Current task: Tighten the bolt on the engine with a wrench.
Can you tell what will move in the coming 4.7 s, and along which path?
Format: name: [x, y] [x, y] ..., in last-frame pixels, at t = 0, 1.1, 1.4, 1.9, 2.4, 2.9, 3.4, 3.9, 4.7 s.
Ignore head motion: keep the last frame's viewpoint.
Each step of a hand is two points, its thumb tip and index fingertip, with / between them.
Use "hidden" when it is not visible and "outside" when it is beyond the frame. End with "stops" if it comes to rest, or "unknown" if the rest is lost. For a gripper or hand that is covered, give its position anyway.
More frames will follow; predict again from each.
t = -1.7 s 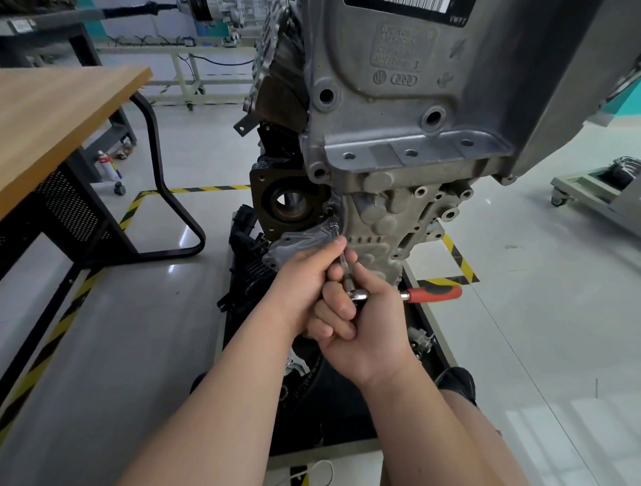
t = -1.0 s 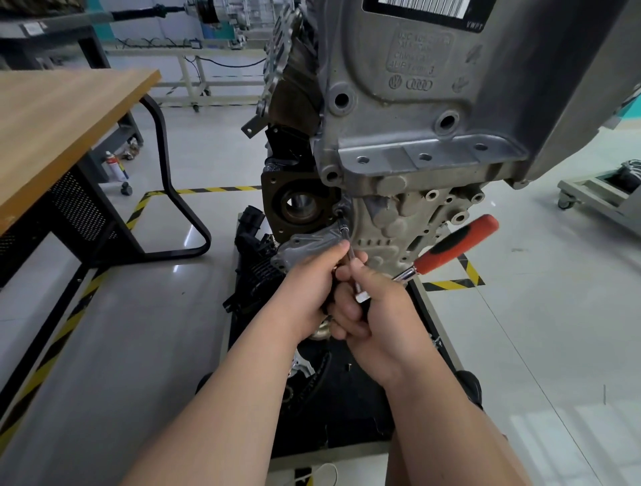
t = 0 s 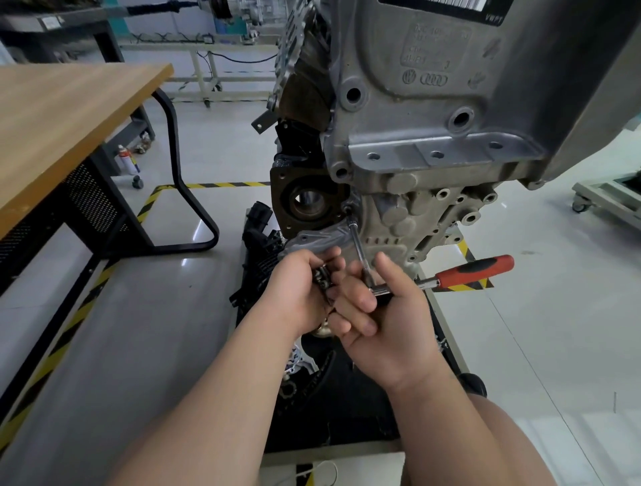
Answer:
ratchet wrench with red handle and extension bar: [427, 284] [430, 309] [433, 308] [442, 306] [436, 299] [425, 303] [388, 330] [354, 333] [351, 325]
handful of steel bolts: [322, 277] [295, 284] [301, 285] [298, 286] hidden hidden hidden hidden hidden
small steel bolt: hidden hidden hidden hidden [301, 260] [304, 258] [304, 250] [304, 246] [304, 239]
left hand: [323, 265]/[339, 255] [297, 269]/[301, 261] [307, 256]/[322, 256] [309, 263]/[314, 258] [303, 244]/[303, 261] [304, 242]/[307, 255] [295, 238]/[311, 255] [304, 237]/[305, 260] [303, 250]/[307, 265]
right hand: [375, 252]/[355, 267] [364, 316]/[351, 332] [366, 315]/[353, 329] [377, 321]/[361, 335] [376, 321]/[346, 311] [364, 325]/[338, 320] [325, 327]/[310, 317] [303, 326]/[289, 313] [299, 316]/[285, 298]

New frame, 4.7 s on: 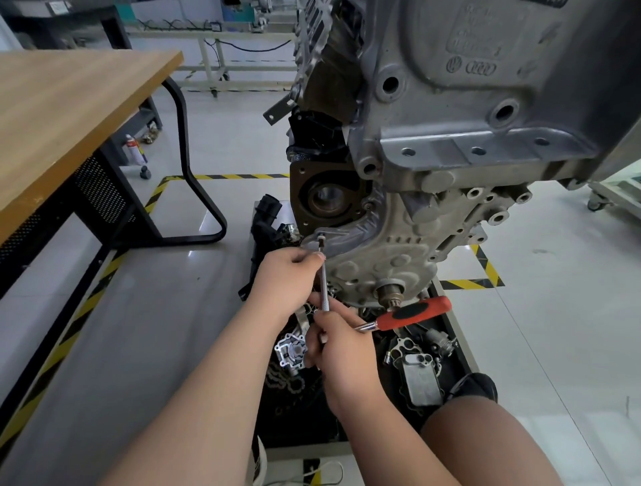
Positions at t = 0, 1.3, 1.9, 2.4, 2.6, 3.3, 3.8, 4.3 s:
ratchet wrench with red handle and extension bar: [370, 327] [341, 309] [350, 314] [336, 328] [336, 328] [361, 315] [336, 326] [370, 334]
left hand: [320, 248]/[324, 263] [332, 255]/[348, 284] [332, 255]/[337, 283] [331, 253]/[343, 279] [330, 266]/[344, 293] [331, 261]/[337, 289] [333, 266]/[339, 295] [334, 264]/[339, 298]
right hand: [316, 316]/[302, 298] [341, 298]/[331, 300] [310, 304]/[313, 318] [338, 317]/[316, 321] [337, 317]/[320, 323] [321, 308]/[313, 305] [341, 314]/[321, 319] [338, 310]/[307, 321]

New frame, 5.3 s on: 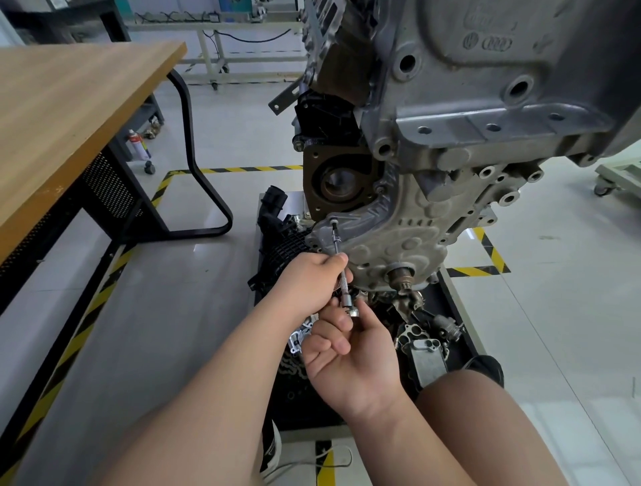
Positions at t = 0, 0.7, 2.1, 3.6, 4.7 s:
ratchet wrench with red handle and extension bar: [351, 309] [353, 308] [347, 311] [358, 295] [370, 313]
right hand: [352, 294]/[335, 301] [356, 291]/[338, 298] [349, 293]/[325, 303] [324, 295]/[331, 281] [328, 293]/[305, 332]

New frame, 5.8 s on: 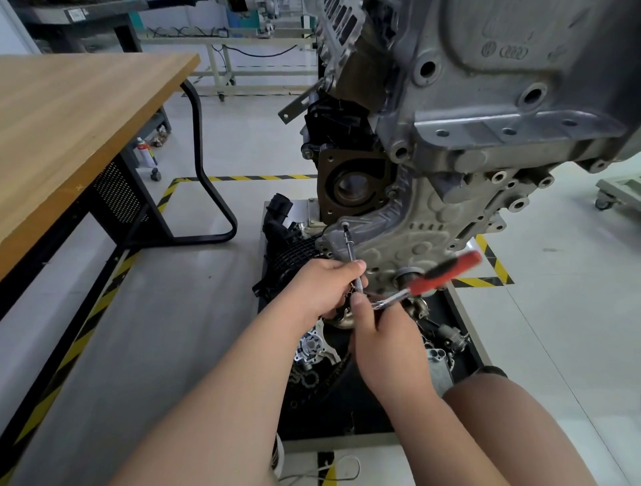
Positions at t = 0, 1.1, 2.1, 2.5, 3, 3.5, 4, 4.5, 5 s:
ratchet wrench with red handle and extension bar: [396, 298] [394, 298] [399, 295] [472, 286] [459, 289] [473, 281] [462, 292] [458, 296] [435, 333]
handful of steel bolts: hidden hidden [316, 294] [314, 305] [319, 306] [314, 312] [327, 314] [330, 311] hidden
small steel bolt: hidden hidden hidden hidden hidden [319, 277] [332, 281] [328, 275] [324, 294]
left hand: [364, 261]/[370, 286] [362, 259]/[366, 286] [313, 284]/[328, 268] [314, 296]/[319, 275] [326, 276]/[327, 280] [320, 257]/[330, 274] [327, 260]/[351, 279] [324, 255]/[348, 271] [315, 270]/[339, 285]
right hand: [358, 292]/[356, 325] [356, 287]/[341, 322] [351, 285]/[334, 323] [418, 296]/[404, 333] [415, 309]/[411, 334] [433, 300]/[413, 321] [425, 317]/[410, 340] [419, 317]/[404, 341] [385, 343]/[367, 364]

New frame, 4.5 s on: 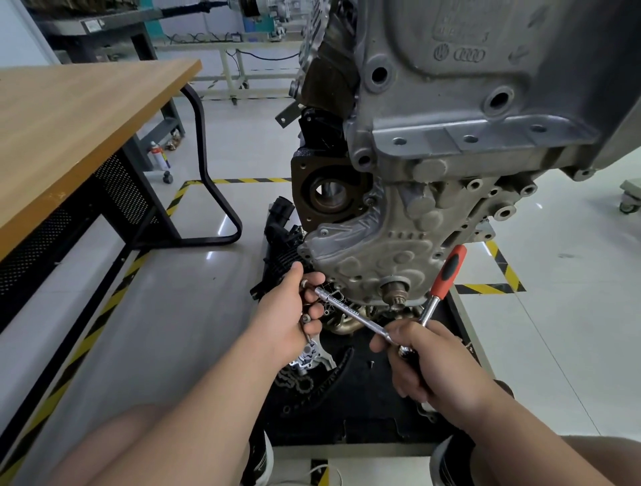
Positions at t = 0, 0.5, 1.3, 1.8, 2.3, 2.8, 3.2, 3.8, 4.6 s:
ratchet wrench with red handle and extension bar: [430, 310] [403, 348] [341, 354] [344, 350] [338, 350] [359, 352] [330, 356] [331, 355] [347, 359]
handful of steel bolts: [306, 321] hidden hidden hidden hidden hidden [285, 302] hidden hidden
small steel bolt: [304, 284] [302, 303] [316, 274] [314, 274] [313, 274] stops
left hand: [301, 262]/[325, 280] [294, 277]/[318, 293] [312, 268]/[315, 281] [314, 269]/[320, 276] [316, 267]/[316, 287] [308, 269]/[323, 281] [277, 277]/[300, 274] [319, 291]/[330, 310] [310, 284]/[319, 306]
right hand: [388, 331]/[371, 355] [351, 357]/[331, 378] [297, 349]/[287, 364] [303, 344]/[294, 356] [300, 343]/[295, 359] [314, 332]/[293, 336] [314, 328]/[298, 327] [318, 329]/[306, 331] [295, 333]/[291, 341]

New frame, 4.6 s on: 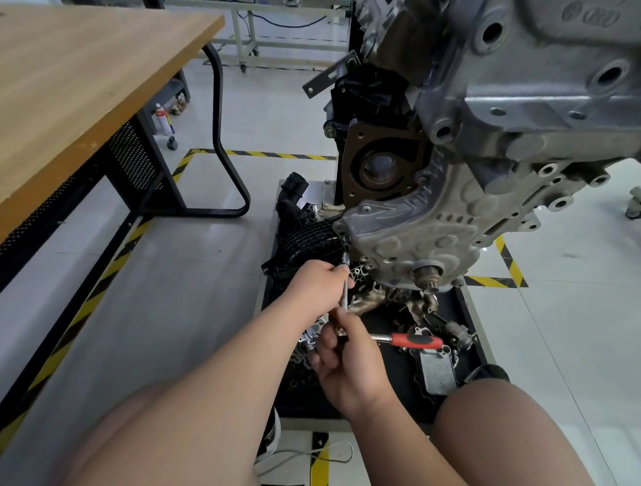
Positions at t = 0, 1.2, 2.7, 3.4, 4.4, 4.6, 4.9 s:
ratchet wrench with red handle and extension bar: [382, 339] [355, 332] [353, 329] [353, 332] [362, 331] [355, 332] [354, 333]
left hand: [344, 262]/[353, 285] [360, 268]/[347, 286] [355, 271]/[362, 293] [352, 276]/[358, 297] [362, 273]/[347, 302] [358, 275]/[362, 301] [360, 277]/[356, 302]
right hand: [330, 310]/[327, 317] [359, 311]/[336, 318] [359, 310]/[333, 319] [356, 313]/[333, 322] [365, 316]/[341, 320] [358, 314]/[334, 323] [365, 314]/[332, 336]

